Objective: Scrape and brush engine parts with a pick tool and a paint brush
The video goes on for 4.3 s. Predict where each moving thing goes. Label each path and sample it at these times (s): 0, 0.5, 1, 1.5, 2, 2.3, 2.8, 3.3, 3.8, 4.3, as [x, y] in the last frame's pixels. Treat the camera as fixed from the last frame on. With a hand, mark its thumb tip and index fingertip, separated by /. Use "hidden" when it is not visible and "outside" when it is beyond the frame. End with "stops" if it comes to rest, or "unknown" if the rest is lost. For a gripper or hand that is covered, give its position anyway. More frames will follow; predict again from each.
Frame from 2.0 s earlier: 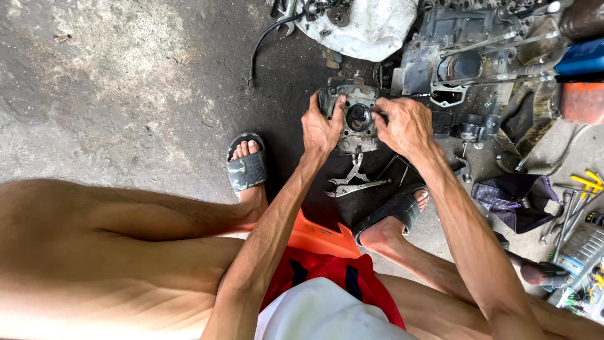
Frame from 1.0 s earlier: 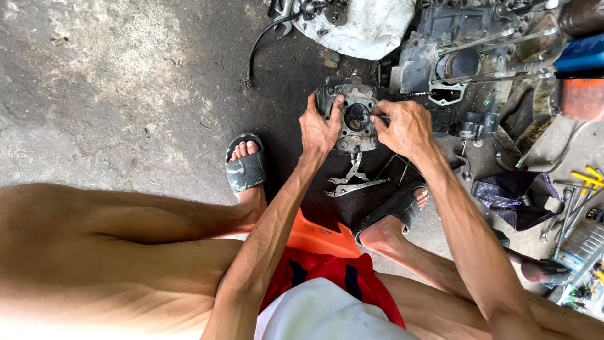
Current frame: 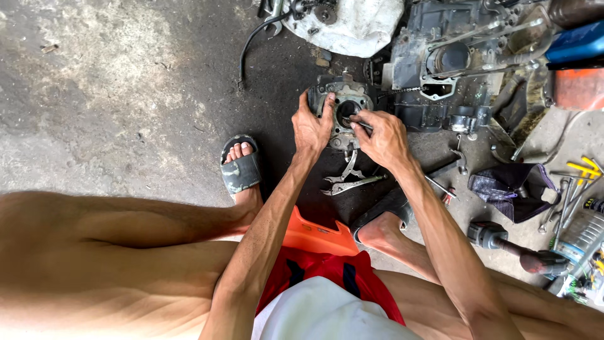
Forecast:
thin metal pick tool: [360, 123] [353, 117] [348, 111] [350, 108] [350, 104] [346, 107] [347, 109] [347, 111] [351, 119] [349, 112]
left hand: [334, 96]/[313, 91] [325, 90]/[305, 92] [323, 87]/[304, 91] [321, 88]/[301, 91] [323, 89]/[300, 93] [322, 88]/[300, 93] [323, 88]/[303, 93] stops
right hand: [354, 124]/[352, 119] [350, 120]/[347, 116] [343, 112]/[342, 106] [344, 108]/[341, 104] [346, 103]/[344, 99] [342, 108]/[341, 105] [343, 110]/[342, 106] [341, 113]/[335, 106] [346, 118]/[339, 111] [346, 114]/[341, 111]

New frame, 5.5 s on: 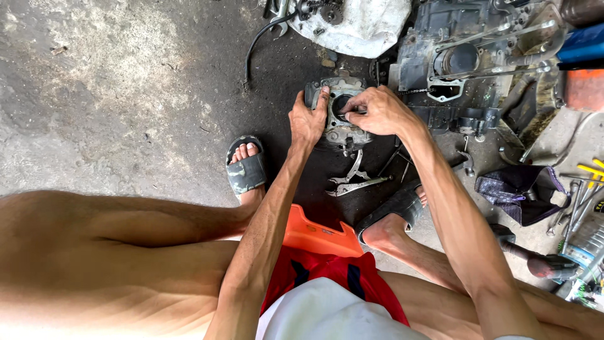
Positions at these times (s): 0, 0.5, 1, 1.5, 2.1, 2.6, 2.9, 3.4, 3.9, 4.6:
thin metal pick tool: [353, 112] [360, 114] [363, 117] [365, 118] [355, 115] [372, 110] [354, 108] [362, 106] [353, 107] [392, 90]
left hand: [329, 88]/[310, 93] [328, 90]/[311, 95] [328, 89]/[309, 94] [328, 91]/[310, 95] [328, 90]/[310, 94] [328, 90]/[311, 95] [326, 91]/[309, 95] [326, 92]/[310, 96] [327, 91]/[309, 95] [350, 102]/[309, 70]
right hand: [348, 117]/[343, 115] [359, 122]/[354, 121] [357, 120]/[352, 120] [359, 119]/[354, 121] [349, 117]/[342, 114] [367, 114]/[361, 107] [351, 111]/[348, 106] [359, 107]/[357, 104] [347, 106]/[344, 103] [391, 96]/[389, 96]

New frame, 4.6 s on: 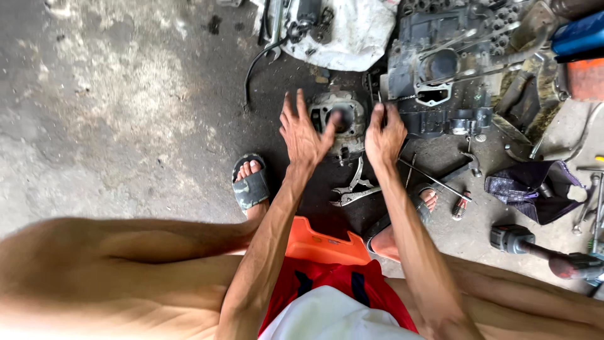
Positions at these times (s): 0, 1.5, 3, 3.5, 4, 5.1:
thin metal pick tool: [379, 100] hidden hidden hidden [385, 156] [385, 156]
dark flat paint brush: hidden hidden outside [353, 112] [344, 102] [336, 94]
left hand: [338, 115]/[299, 89] [345, 86]/[342, 62] [317, 100]/[313, 108] [300, 98]/[298, 100] [301, 107]/[300, 109] [310, 107]/[302, 114]
right hand: [378, 106]/[377, 106] [497, 126]/[498, 131] outside [342, 127]/[341, 117] [341, 113]/[336, 105] [329, 115]/[328, 103]

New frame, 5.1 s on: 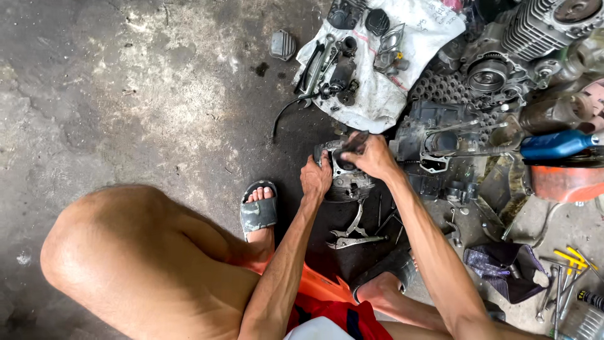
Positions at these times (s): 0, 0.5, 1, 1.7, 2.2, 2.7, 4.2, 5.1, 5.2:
dark flat paint brush: [353, 145] [349, 144] [353, 139] [355, 135] [360, 139] [364, 144] [358, 135] [367, 132] [359, 140]
right hand: [344, 161]/[345, 151] [343, 155]/[342, 147] [357, 154]/[360, 148] [355, 154]/[362, 150] [354, 151]/[360, 153] [357, 159]/[357, 156] [349, 141]/[349, 132] [363, 142]/[363, 135] [350, 157]/[350, 149]

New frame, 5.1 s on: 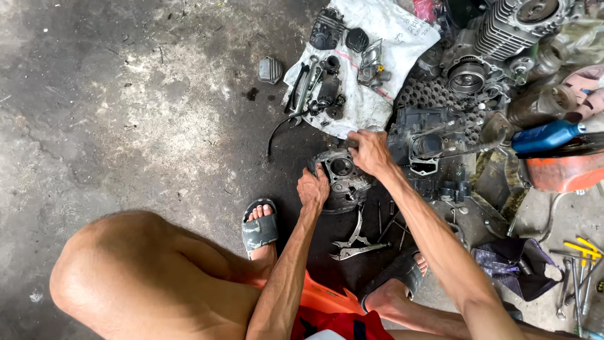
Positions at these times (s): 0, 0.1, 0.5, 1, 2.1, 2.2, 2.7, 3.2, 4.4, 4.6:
dark flat paint brush: [354, 142] [347, 149] [346, 144] [343, 156] [344, 147] [350, 140] [343, 147] [343, 148] [343, 144] [346, 143]
right hand: [351, 151]/[350, 145] [340, 167]/[339, 159] [341, 155]/[346, 147] [342, 172]/[348, 169] [345, 161]/[350, 155] [347, 149]/[347, 144] [333, 160]/[338, 154] [338, 157]/[344, 155] [341, 163]/[349, 161] [341, 159]/[352, 160]

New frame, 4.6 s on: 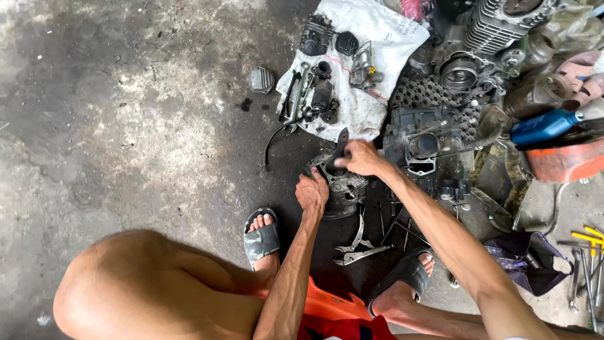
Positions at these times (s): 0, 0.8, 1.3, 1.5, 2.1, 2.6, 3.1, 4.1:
grey metal engine cylinder head: [338, 185] [336, 185] [335, 182] [335, 182] [345, 180] [358, 191] [347, 199] [351, 203]
dark flat paint brush: [340, 151] [348, 145] [377, 236] [370, 234] hidden hidden hidden [371, 237]
left hand: [313, 169]/[306, 178] [312, 173]/[305, 180] [313, 169]/[306, 178] [314, 168]/[306, 179] [320, 162]/[308, 170] [337, 181]/[326, 173] [323, 190]/[319, 182] [326, 191]/[325, 183]
right hand: [336, 167]/[347, 167] [345, 153]/[347, 154] [372, 247]/[377, 248] [369, 234]/[377, 231] [362, 168]/[371, 172] [374, 202]/[383, 198] [356, 208]/[375, 208] [383, 225]/[385, 223]

